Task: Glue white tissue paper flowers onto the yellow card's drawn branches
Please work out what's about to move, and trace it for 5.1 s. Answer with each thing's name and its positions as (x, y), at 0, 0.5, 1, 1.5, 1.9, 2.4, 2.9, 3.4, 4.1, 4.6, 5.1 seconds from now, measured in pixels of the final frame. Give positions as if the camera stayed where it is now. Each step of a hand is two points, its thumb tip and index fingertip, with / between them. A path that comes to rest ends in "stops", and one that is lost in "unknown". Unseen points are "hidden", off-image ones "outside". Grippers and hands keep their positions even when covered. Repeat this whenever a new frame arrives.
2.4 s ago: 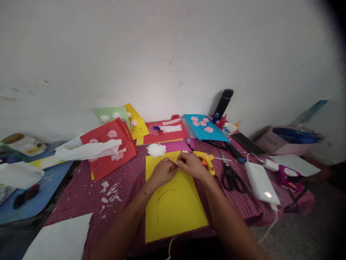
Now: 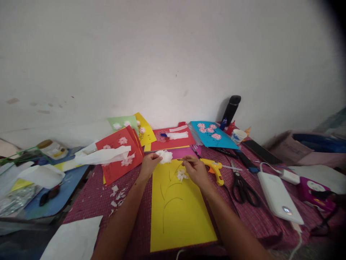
thin wooden stick: (184, 160) (183, 160) (182, 160) (182, 161) (183, 161) (176, 163) (173, 167) (176, 165) (179, 164) (186, 160) (190, 160)
small white tissue piece: hidden hidden hidden (163, 149) (162, 148) (166, 167) (166, 169) (167, 167) (169, 171) (180, 169) hidden
left hand: (162, 157)/(160, 159) (160, 157)/(160, 158) (160, 150)/(161, 153) (161, 148)/(162, 150) (161, 148)/(160, 155) (166, 165)/(167, 166) (164, 165)/(166, 167) (165, 169)/(167, 162) (170, 174)/(170, 167) (179, 170)/(182, 162) (186, 172)/(187, 169)
right hand: (185, 162)/(182, 162) (184, 162)/(181, 163) (185, 163)/(180, 162) (184, 164)/(179, 161) (186, 164)/(180, 161) (183, 162)/(179, 163) (178, 165)/(175, 166) (181, 162)/(178, 166) (180, 161)/(181, 170) (186, 160)/(188, 165) (189, 162)/(188, 165)

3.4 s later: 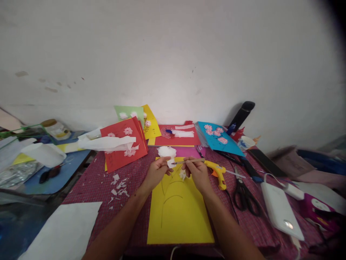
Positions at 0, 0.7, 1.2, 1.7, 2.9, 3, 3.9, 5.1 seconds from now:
thin wooden stick: (181, 162) (184, 163) (193, 160) (195, 160) (192, 161) (193, 162) (189, 166) (189, 164)
small white tissue piece: (171, 163) (173, 168) (185, 167) hidden (187, 174) (187, 174) hidden hidden
left hand: (169, 165)/(171, 159) (174, 171)/(175, 164) (184, 168)/(187, 161) (189, 171)/(191, 168) (183, 178)/(186, 170) (183, 177)/(185, 170) (171, 173)/(179, 171) (162, 155)/(164, 157)
right hand: (187, 160)/(184, 164) (186, 160)/(186, 169) (194, 159)/(194, 165) (194, 161)/(193, 165) (192, 165)/(190, 168) (193, 164)/(191, 168) stops

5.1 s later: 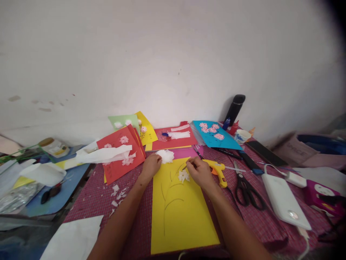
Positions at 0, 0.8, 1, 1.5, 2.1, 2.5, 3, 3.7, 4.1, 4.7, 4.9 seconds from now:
thin wooden stick: (186, 166) (186, 166) (186, 167) (183, 161) (186, 169) (185, 169) (184, 170) (176, 168) (178, 168) (180, 168) (181, 168)
small white tissue piece: hidden hidden hidden (167, 164) (174, 173) (173, 172) (174, 172) (169, 168) (170, 170) (173, 173) (174, 175)
left hand: (160, 160)/(162, 162) (161, 161)/(163, 156) (160, 161)/(162, 159) (164, 163)/(164, 166) (173, 172)/(172, 176) (173, 173)/(173, 177) (173, 172)/(174, 179) (170, 169)/(172, 169) (172, 173)/(174, 169) (173, 175)/(174, 175) (175, 177)/(177, 176)
right hand: (189, 162)/(189, 167) (188, 163)/(188, 167) (188, 163)/(188, 168) (187, 161)/(182, 163) (178, 170)/(179, 169) (179, 170)/(180, 169) (179, 171)/(179, 170) (181, 167)/(176, 168) (182, 164)/(180, 172) (182, 164)/(181, 166) (183, 164)/(183, 170)

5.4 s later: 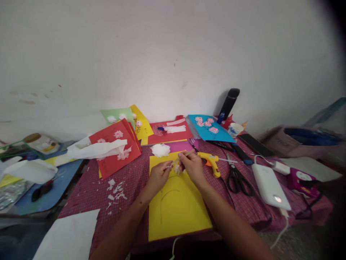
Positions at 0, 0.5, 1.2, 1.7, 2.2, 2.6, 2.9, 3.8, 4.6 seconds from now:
thin wooden stick: (178, 158) (180, 160) (183, 159) (182, 159) (180, 162) (181, 161) (184, 157) (187, 155) (183, 156)
small white tissue piece: (171, 165) (174, 165) (178, 168) (178, 169) (177, 169) (178, 169) hidden hidden hidden
left hand: (170, 167)/(173, 162) (175, 165)/(176, 167) (175, 167)/(178, 168) (174, 167)/(178, 169) (173, 168)/(177, 168) (173, 170)/(177, 166) (169, 167)/(175, 163) (171, 169)/(178, 168) (160, 153)/(161, 152)
right hand: (180, 154)/(181, 160) (182, 156)/(183, 159) (184, 157)/(185, 161) (183, 159)/(183, 163) (181, 162)/(180, 165) (182, 159)/(183, 164) (187, 153)/(187, 156) (190, 152)/(189, 152) (185, 155)/(184, 154)

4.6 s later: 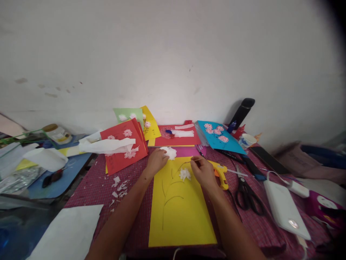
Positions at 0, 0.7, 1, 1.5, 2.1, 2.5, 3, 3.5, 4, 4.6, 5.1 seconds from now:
thin wooden stick: (190, 162) (190, 162) (190, 162) (190, 162) (192, 167) (187, 165) (180, 167) stops
small white tissue piece: hidden hidden hidden hidden (180, 169) (175, 168) (170, 166) (170, 167) (172, 167) (171, 167) (173, 169)
left hand: (167, 156)/(167, 155) (163, 153)/(165, 156) (162, 154)/(164, 150) (162, 152)/(164, 155) (177, 167)/(178, 169) (176, 168)/(177, 169) (173, 166)/(175, 165) (173, 166)/(175, 165) stops
right hand: (193, 162)/(191, 160) (192, 162)/(190, 160) (192, 162)/(190, 160) (191, 162)/(189, 160) (184, 168)/(185, 165) (187, 164)/(183, 159) (185, 166)/(180, 169) (186, 166)/(181, 171) (185, 166)/(180, 171) (182, 166)/(179, 166) (183, 164)/(181, 166)

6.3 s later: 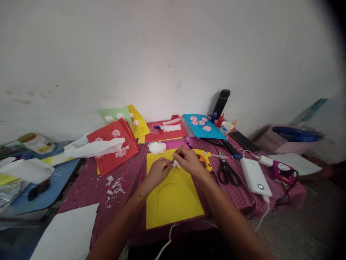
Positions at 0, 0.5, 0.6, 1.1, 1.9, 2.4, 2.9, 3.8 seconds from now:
thin wooden stick: (175, 157) (181, 162) (182, 162) (181, 164) (181, 166) (182, 165) (182, 165) (184, 162)
right hand: (175, 155)/(176, 159) (179, 164)/(178, 165) (180, 163)/(178, 164) (180, 164)/(177, 165) (180, 167)/(177, 167) (182, 166)/(180, 167) (181, 167)/(179, 168) (188, 161)/(187, 163)

